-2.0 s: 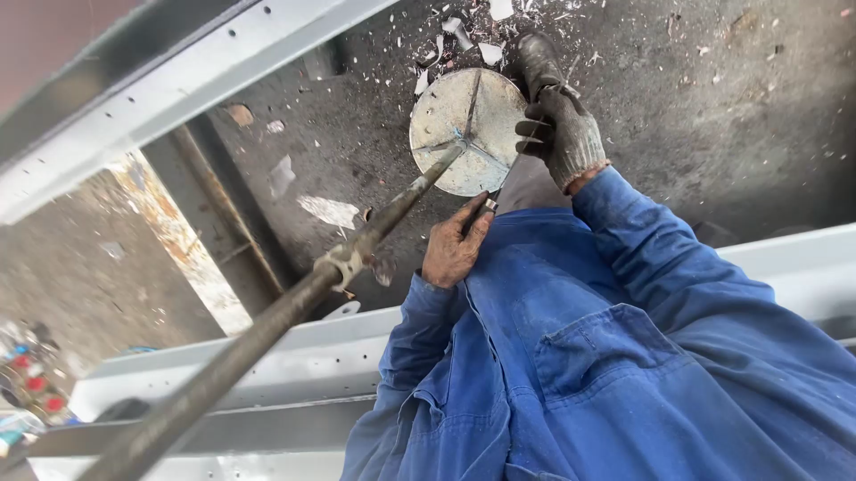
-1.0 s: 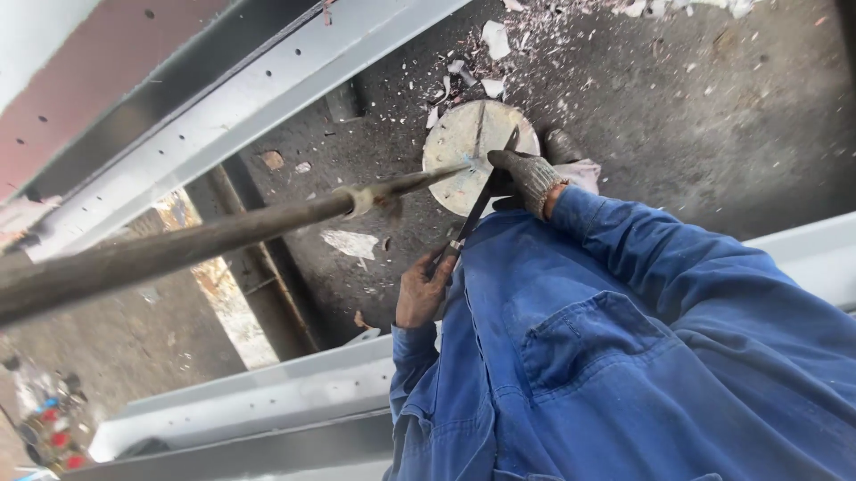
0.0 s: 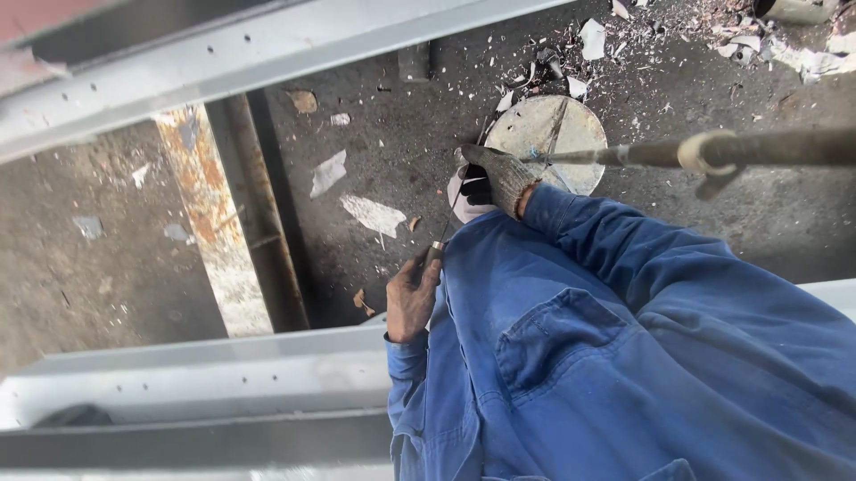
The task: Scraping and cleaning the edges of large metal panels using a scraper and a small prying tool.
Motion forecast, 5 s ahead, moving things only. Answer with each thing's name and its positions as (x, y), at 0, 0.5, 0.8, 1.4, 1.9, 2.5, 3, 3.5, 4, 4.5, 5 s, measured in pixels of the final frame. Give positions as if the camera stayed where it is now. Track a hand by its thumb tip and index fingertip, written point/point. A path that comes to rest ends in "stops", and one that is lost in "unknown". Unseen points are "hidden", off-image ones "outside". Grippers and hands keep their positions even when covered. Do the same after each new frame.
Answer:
long-bladed scraper knife: (451, 211) (411, 42) outside outside outside outside outside outside outside outside outside
left hand: (439, 262)/(433, 253) (368, 81)/(367, 70) (378, 14)/(381, 19) outside outside outside/(547, 12) outside outside outside outside outside/(561, 1)
right hand: (472, 149)/(467, 161) outside/(444, 28) outside outside outside outside outside outside outside outside outside

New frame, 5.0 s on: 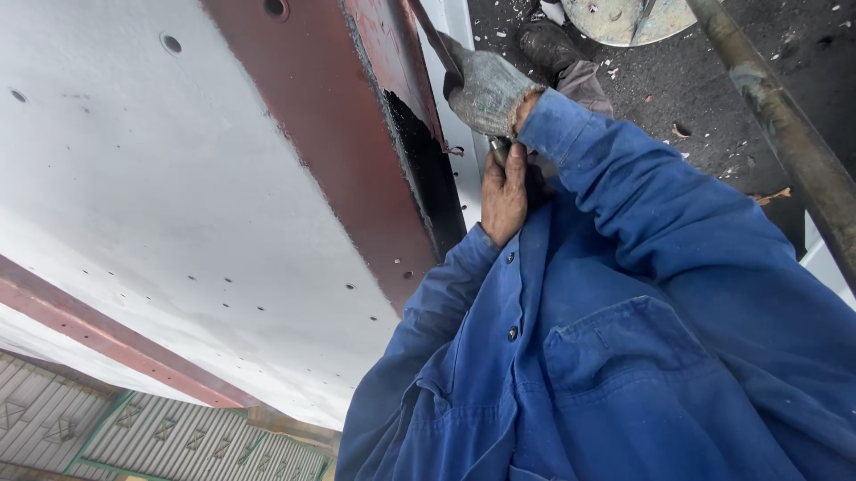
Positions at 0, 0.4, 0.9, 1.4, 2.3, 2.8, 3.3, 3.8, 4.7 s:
long-bladed scraper knife: (457, 77) (475, 111) (454, 79) (447, 48) (416, 14) (410, 9) outside (408, 12) (433, 24)
left hand: (517, 152)/(523, 147) (534, 169)/(537, 163) (498, 144)/(505, 140) (489, 117)/(498, 110) (478, 109)/(490, 97) (471, 100)/(482, 96) (454, 86)/(447, 68) (444, 95)/(468, 98) (478, 119)/(488, 109)
right hand: (462, 88)/(436, 37) (480, 114)/(446, 60) (461, 76)/(429, 11) (455, 46)/outside (436, 36)/outside (427, 25)/outside (420, 7)/outside (417, 9)/outside (450, 45)/outside

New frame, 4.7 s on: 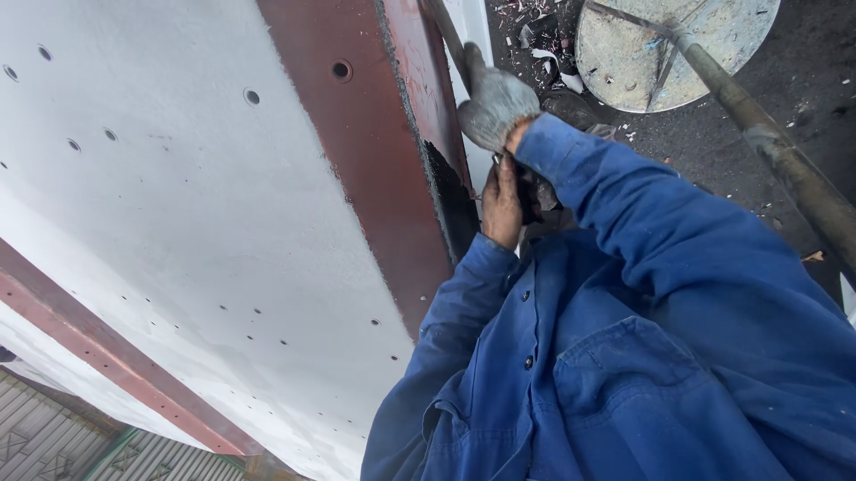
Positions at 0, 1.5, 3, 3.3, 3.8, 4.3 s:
long-bladed scraper knife: (467, 83) (500, 247) (521, 366) (523, 363) (520, 381) (513, 345)
left hand: (505, 164)/(515, 157) (524, 297)/(529, 304) (549, 412)/(557, 410) (553, 402)/(564, 399) (541, 410)/(558, 413) (525, 391)/(546, 373)
right hand: (480, 100)/(476, 39) (488, 265)/(492, 243) (517, 368)/(508, 344) (519, 374)/(505, 347) (501, 378)/(497, 348) (496, 322)/(492, 311)

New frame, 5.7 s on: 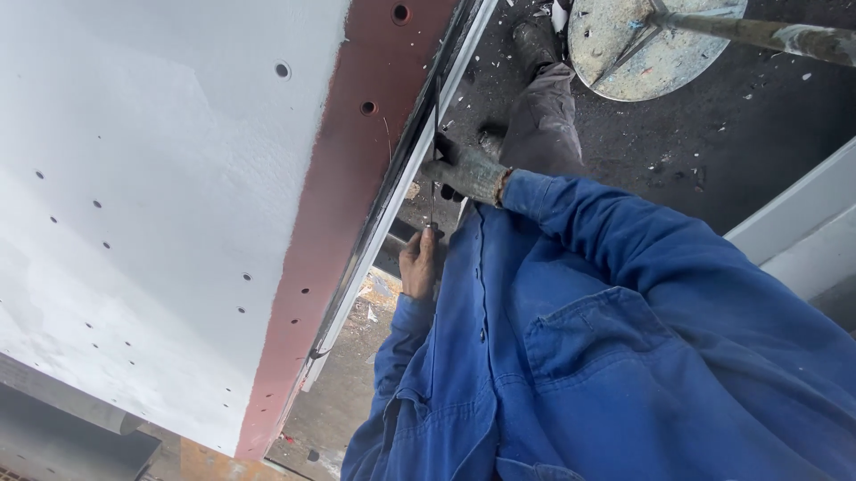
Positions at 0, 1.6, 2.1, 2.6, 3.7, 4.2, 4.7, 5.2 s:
long-bladed scraper knife: (435, 167) (440, 193) (436, 209) (432, 213) (500, 19) outside (490, 48) (495, 31)
left hand: (430, 229)/(443, 239) (439, 248)/(438, 250) (436, 259)/(434, 259) (433, 256)/(432, 263) (491, 93)/(480, 100) (504, 69)/(505, 82) (485, 121)/(494, 126) (485, 100)/(494, 108)

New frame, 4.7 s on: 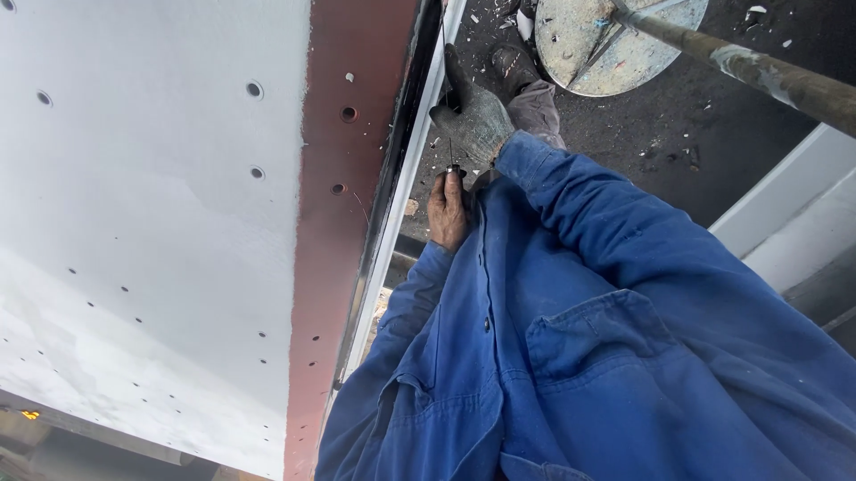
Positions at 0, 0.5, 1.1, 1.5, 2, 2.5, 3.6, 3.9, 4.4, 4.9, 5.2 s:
long-bladed scraper knife: (448, 114) (449, 101) (450, 145) (450, 123) (466, 92) (477, 83) (478, 27) (484, 46) (489, 11) outside outside
left hand: (454, 179)/(464, 177) (449, 164)/(461, 163) (449, 185)/(459, 189) (457, 182)/(470, 188) (463, 137)/(478, 144) (477, 133)/(491, 144) (466, 81)/(481, 101) (477, 112)/(495, 127) (487, 65)/(501, 90) (498, 18)/(513, 48) outside/(547, 27)
right hand: (441, 118)/(449, 53) (438, 95)/(448, 48) (440, 129)/(453, 79) (444, 124)/(453, 70) (456, 72)/(466, 24) (464, 72)/(476, 9) (467, 16)/outside (464, 54)/outside outside outside outside

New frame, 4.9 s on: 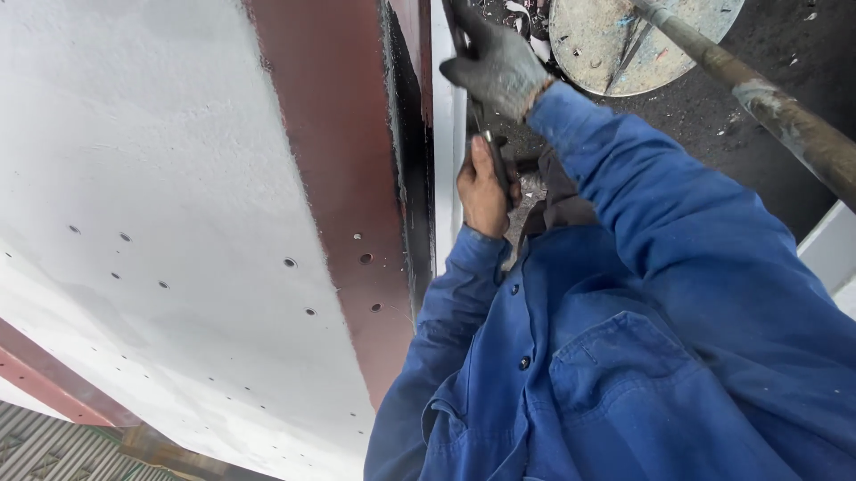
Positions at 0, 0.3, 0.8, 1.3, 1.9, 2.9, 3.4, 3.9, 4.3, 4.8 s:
long-bladed scraper knife: (472, 91) (485, 71) (477, 8) (448, 173) (523, 373) (519, 302) (534, 309) (502, 369) (460, 431) (453, 426)
left hand: (472, 140)/(498, 152) (494, 119)/(523, 133) (480, 73)/(515, 76) (468, 240)/(485, 243) (518, 391)/(525, 391) (536, 308)/(551, 305) (550, 311)/(562, 307) (518, 364)/(531, 349) (474, 426)/(477, 407) (465, 422)/(470, 398)
right hand: (453, 91)/(452, 9) (462, 44)/outside outside (440, 194)/(440, 136) (497, 307)/(501, 284) (444, 326)/(431, 302) (442, 330)/(428, 303) (444, 328)/(426, 304) (454, 322)/(433, 303) (468, 339)/(448, 318)

